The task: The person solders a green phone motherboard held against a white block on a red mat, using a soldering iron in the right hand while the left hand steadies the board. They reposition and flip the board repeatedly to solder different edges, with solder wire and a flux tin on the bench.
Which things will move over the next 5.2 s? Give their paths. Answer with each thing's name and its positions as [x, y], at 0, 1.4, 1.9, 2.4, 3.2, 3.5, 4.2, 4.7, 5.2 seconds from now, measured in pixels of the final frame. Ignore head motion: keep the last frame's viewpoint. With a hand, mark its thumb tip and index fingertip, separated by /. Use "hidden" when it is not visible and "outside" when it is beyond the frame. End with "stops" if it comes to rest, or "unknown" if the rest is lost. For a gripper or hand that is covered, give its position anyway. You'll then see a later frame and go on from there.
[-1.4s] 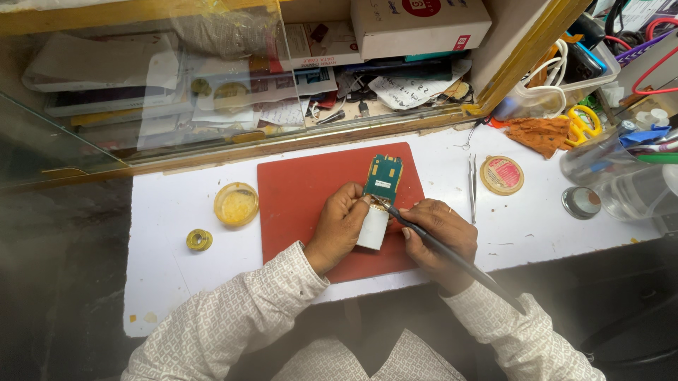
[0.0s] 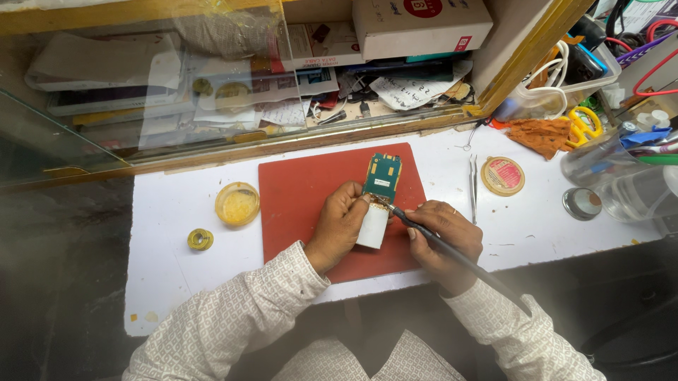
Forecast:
green phone motherboard with white display: [378, 199] [379, 213] [371, 210] [363, 207] stops
black soldering iron: [441, 244] [452, 236] [448, 233] [446, 235] [431, 221] [431, 220] [428, 223] [440, 234] [435, 236]
left hand: [366, 198]/[374, 199] [369, 203]/[375, 213] [367, 204]/[359, 212] [363, 244]/[361, 184] [340, 241]/[325, 210] [336, 235]/[327, 203] [348, 233]/[334, 190] [351, 223]/[339, 185] [355, 229]/[344, 183]
right hand: [411, 225]/[411, 210] [425, 216]/[427, 200] [421, 216]/[422, 201] [418, 217]/[416, 201] [408, 205]/[404, 177] [408, 204]/[403, 177] [404, 208]/[397, 187] [414, 215]/[403, 198] [408, 227]/[401, 211]

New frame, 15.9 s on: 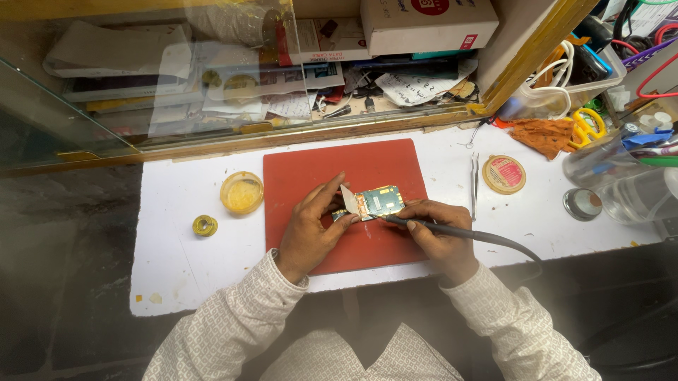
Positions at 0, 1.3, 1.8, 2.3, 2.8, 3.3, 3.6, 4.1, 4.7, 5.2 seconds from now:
green phone motherboard with white display: [364, 204] [361, 205] [367, 203] [367, 205] [367, 206] [366, 206] [361, 184] stops
left hand: [356, 218]/[347, 172] [358, 221]/[344, 196] [365, 199]/[362, 196] [361, 198]/[363, 198] [361, 197]/[363, 197] [361, 198]/[362, 198] [352, 181]/[354, 179] [354, 184]/[353, 182] stops
right hand: [414, 223]/[402, 213] [413, 198]/[404, 187] [404, 208]/[408, 189] [405, 213]/[407, 193] [406, 213]/[407, 192] [405, 213]/[406, 192] [419, 208]/[415, 190] [411, 218]/[405, 209] stops

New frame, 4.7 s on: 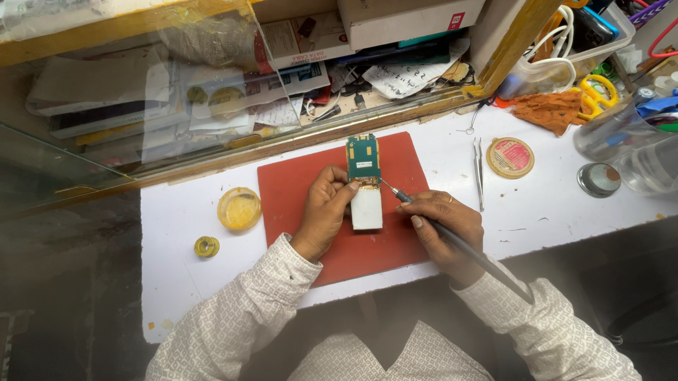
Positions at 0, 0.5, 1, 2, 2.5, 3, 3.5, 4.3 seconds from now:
green phone motherboard with white display: [366, 182] [365, 183] [375, 193] stops
black soldering iron: [445, 230] [445, 229] [439, 242] [437, 241] [437, 241] [439, 241] stops
left hand: [355, 183]/[353, 183] [355, 184]/[353, 183] [365, 192]/[363, 191] stops
right hand: [416, 215]/[408, 206] [416, 214]/[407, 205] [408, 225]/[407, 209] [404, 224]/[404, 208] [404, 222]/[405, 207] [404, 221]/[406, 205] stops

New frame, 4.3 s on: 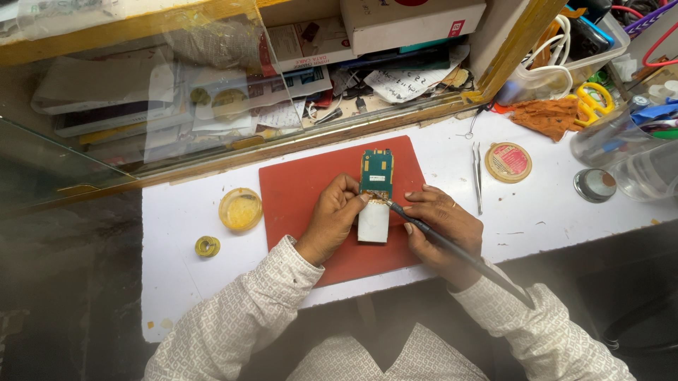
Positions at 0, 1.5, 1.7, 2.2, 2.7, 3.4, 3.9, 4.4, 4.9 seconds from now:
black soldering iron: [440, 239] [437, 218] [440, 218] [439, 240] [438, 245] [440, 240] stops
left hand: [365, 195]/[362, 195] [366, 191]/[362, 159] [363, 187]/[356, 152] [366, 195]/[357, 146] stops
right hand: [408, 221]/[408, 208] [403, 216]/[405, 191] [417, 209]/[412, 194] [407, 228]/[405, 214] stops

